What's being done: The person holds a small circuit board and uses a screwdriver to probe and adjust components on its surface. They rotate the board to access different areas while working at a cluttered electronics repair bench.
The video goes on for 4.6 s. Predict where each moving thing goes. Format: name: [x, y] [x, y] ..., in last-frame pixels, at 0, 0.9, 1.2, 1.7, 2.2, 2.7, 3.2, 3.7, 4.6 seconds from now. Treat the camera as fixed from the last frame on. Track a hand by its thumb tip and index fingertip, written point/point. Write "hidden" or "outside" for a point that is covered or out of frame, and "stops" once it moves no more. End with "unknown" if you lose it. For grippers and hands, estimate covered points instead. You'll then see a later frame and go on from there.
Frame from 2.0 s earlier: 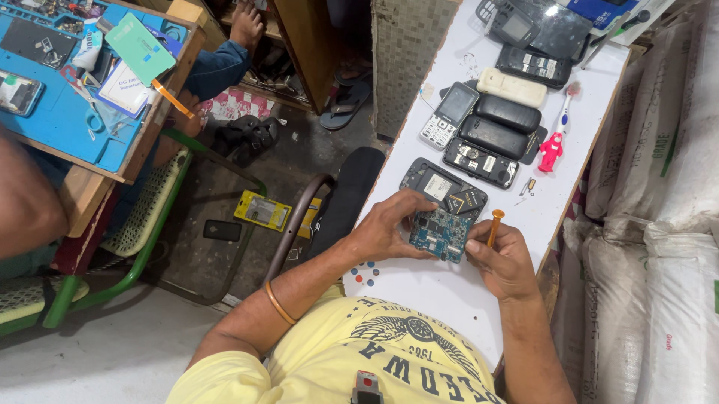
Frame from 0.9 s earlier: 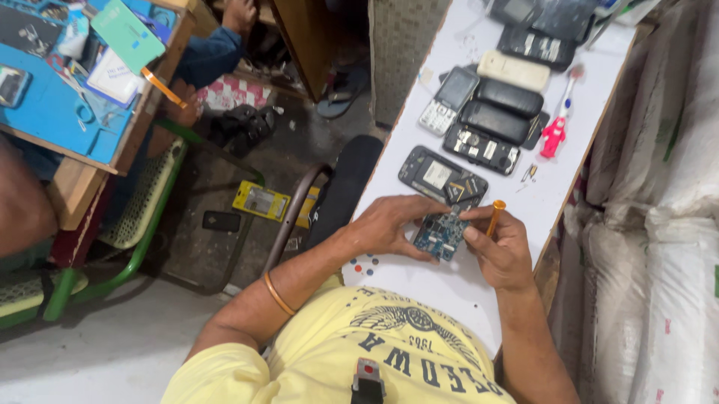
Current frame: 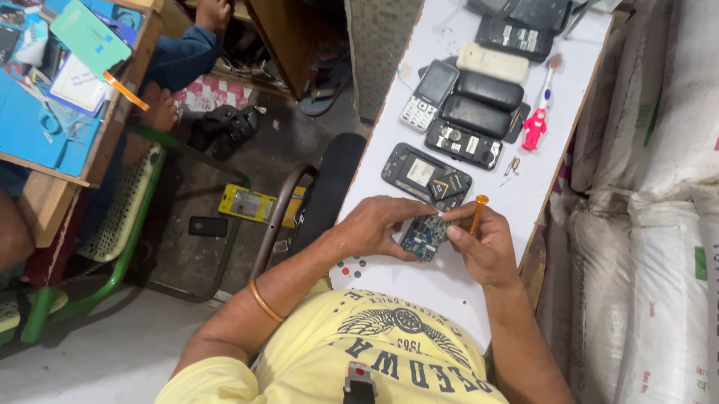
small blue circuit board: [425, 237] [421, 238] [426, 222] [422, 218] [421, 220] [422, 224] [421, 219] [419, 217] [416, 203]
orange screwdriver: [477, 215] [472, 214] [476, 218] [473, 215] [473, 216] [474, 215] [474, 212] [473, 215] [458, 229]
left hand: [416, 263]/[435, 211] [416, 269]/[433, 215] [421, 249]/[425, 197] [420, 246]/[416, 192] [416, 241]/[418, 189] [416, 246]/[422, 194] [411, 241]/[422, 190] [418, 250]/[424, 191] [415, 232]/[412, 176]
right hand: [452, 231]/[449, 220] [450, 232]/[446, 219] [450, 236]/[448, 197] [454, 232]/[453, 227] [452, 236]/[450, 227] [453, 233]/[452, 228] [453, 227]/[453, 223] [451, 222]/[449, 219] [437, 225]/[447, 206]

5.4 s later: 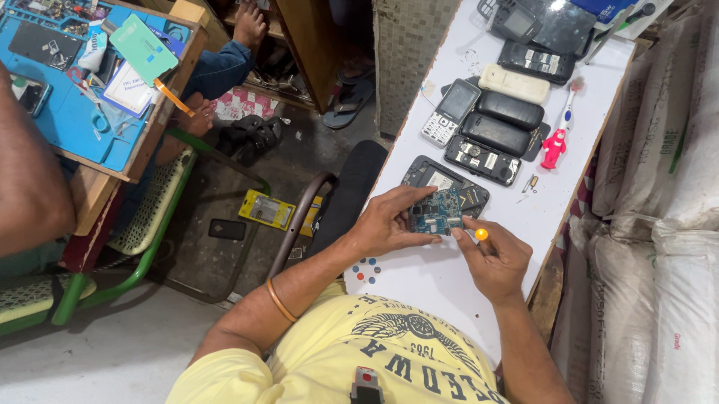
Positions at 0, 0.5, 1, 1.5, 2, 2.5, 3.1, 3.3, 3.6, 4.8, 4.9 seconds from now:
orange screwdriver: [482, 238] [479, 234] [479, 232] [473, 233] [476, 229] [476, 228] [473, 225] [473, 225] [487, 227] [496, 229] [495, 229]
right hand: [458, 232]/[469, 219] [457, 231]/[468, 209] [458, 231]/[469, 210] [452, 234]/[470, 202] [454, 233]/[473, 202] [452, 236]/[478, 196] [450, 236]/[470, 197] [450, 235]/[471, 196] [457, 230]/[472, 205] [463, 227]/[475, 214] [462, 227]/[474, 214]

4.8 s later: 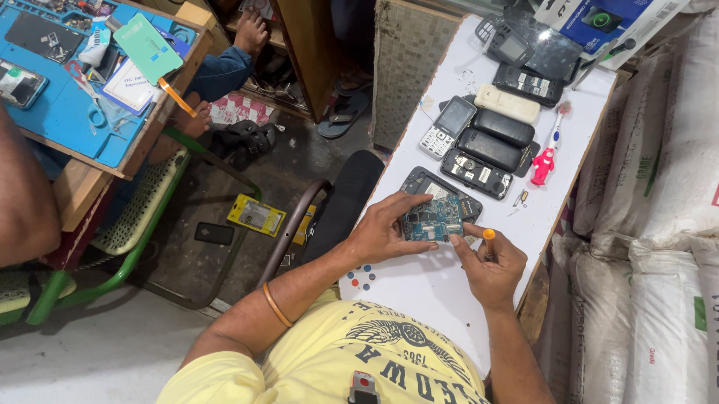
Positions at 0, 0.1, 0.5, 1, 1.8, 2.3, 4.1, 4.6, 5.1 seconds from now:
small blue circuit board: [434, 220] [433, 221] [434, 218] [433, 220] [432, 221] [433, 228] [494, 212] [470, 222] [463, 222]
orange screwdriver: [488, 240] [487, 240] [482, 246] [478, 245] [478, 238] [479, 239] [548, 235] [527, 243] [521, 241]
right hand: [456, 237]/[468, 225] [455, 238]/[467, 225] [455, 240]/[466, 229] [451, 240]/[464, 220] [448, 240]/[463, 214] [450, 245]/[466, 211] [512, 225]/[535, 203] [494, 237]/[510, 211] [488, 239]/[504, 212]

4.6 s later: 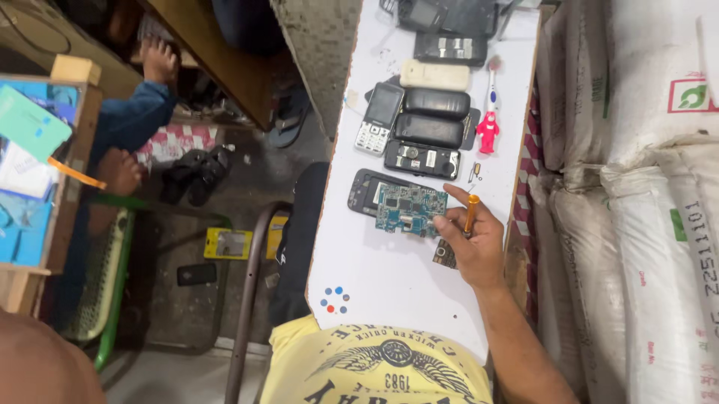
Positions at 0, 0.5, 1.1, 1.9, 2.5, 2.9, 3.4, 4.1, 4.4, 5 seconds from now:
small blue circuit board: [410, 210] [403, 212] [389, 213] [379, 202] [379, 202] [378, 207] [376, 211] [377, 210] [372, 215] [367, 224]
orange screwdriver: [470, 215] [463, 215] [449, 213] [432, 217] [433, 217] [430, 222] [415, 219] [415, 218] [411, 222] [403, 229]
right hand: [436, 219]/[445, 187] [431, 223]/[440, 190] [418, 222]/[427, 188] [399, 233]/[415, 186] [399, 233]/[414, 185] [399, 238]/[413, 190] [395, 243]/[405, 195] [394, 242]/[405, 195] [394, 245]/[402, 197] [390, 251]/[393, 204]

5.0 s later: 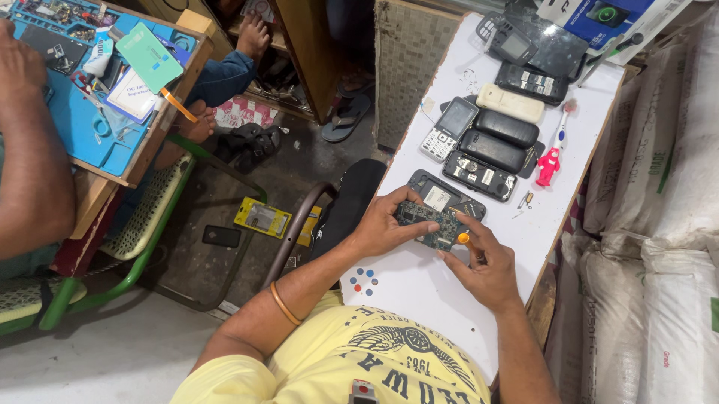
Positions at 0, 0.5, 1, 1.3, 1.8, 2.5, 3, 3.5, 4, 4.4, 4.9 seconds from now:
orange screwdriver: [463, 239] [462, 239] [464, 238] [476, 234] [501, 243] [484, 260] [480, 251] [482, 249] [481, 246] [476, 243] [472, 242]
left hand: [434, 228]/[422, 213] [431, 227]/[422, 210] [425, 209]/[423, 207] [420, 205]/[425, 186] [434, 237]/[435, 201] [435, 235]/[438, 197] [435, 235]/[440, 197] [440, 250]/[442, 196] [436, 242]/[440, 194] stops
right hand: [442, 256]/[461, 214] [442, 258]/[461, 214] [443, 256]/[462, 215] [448, 253]/[474, 210] [468, 241]/[479, 219] [463, 243]/[470, 229] [461, 245]/[474, 217] [461, 245]/[474, 219] [459, 245]/[472, 221] [458, 246]/[474, 212] [459, 248]/[479, 208]

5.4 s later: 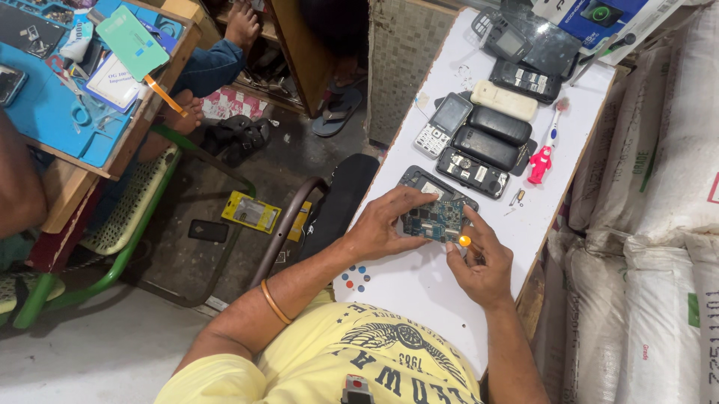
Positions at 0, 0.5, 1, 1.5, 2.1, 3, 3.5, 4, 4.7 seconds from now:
orange screwdriver: [465, 242] [466, 239] [468, 239] [468, 239] [469, 240] [462, 253] [478, 256] [480, 244] [478, 242]
right hand: [450, 247]/[469, 207] [449, 246]/[467, 207] [450, 246]/[467, 207] [452, 245]/[468, 207] [452, 245]/[468, 211] [448, 243]/[461, 216] [452, 239]/[465, 224] [451, 237]/[465, 220] [451, 239]/[463, 215]

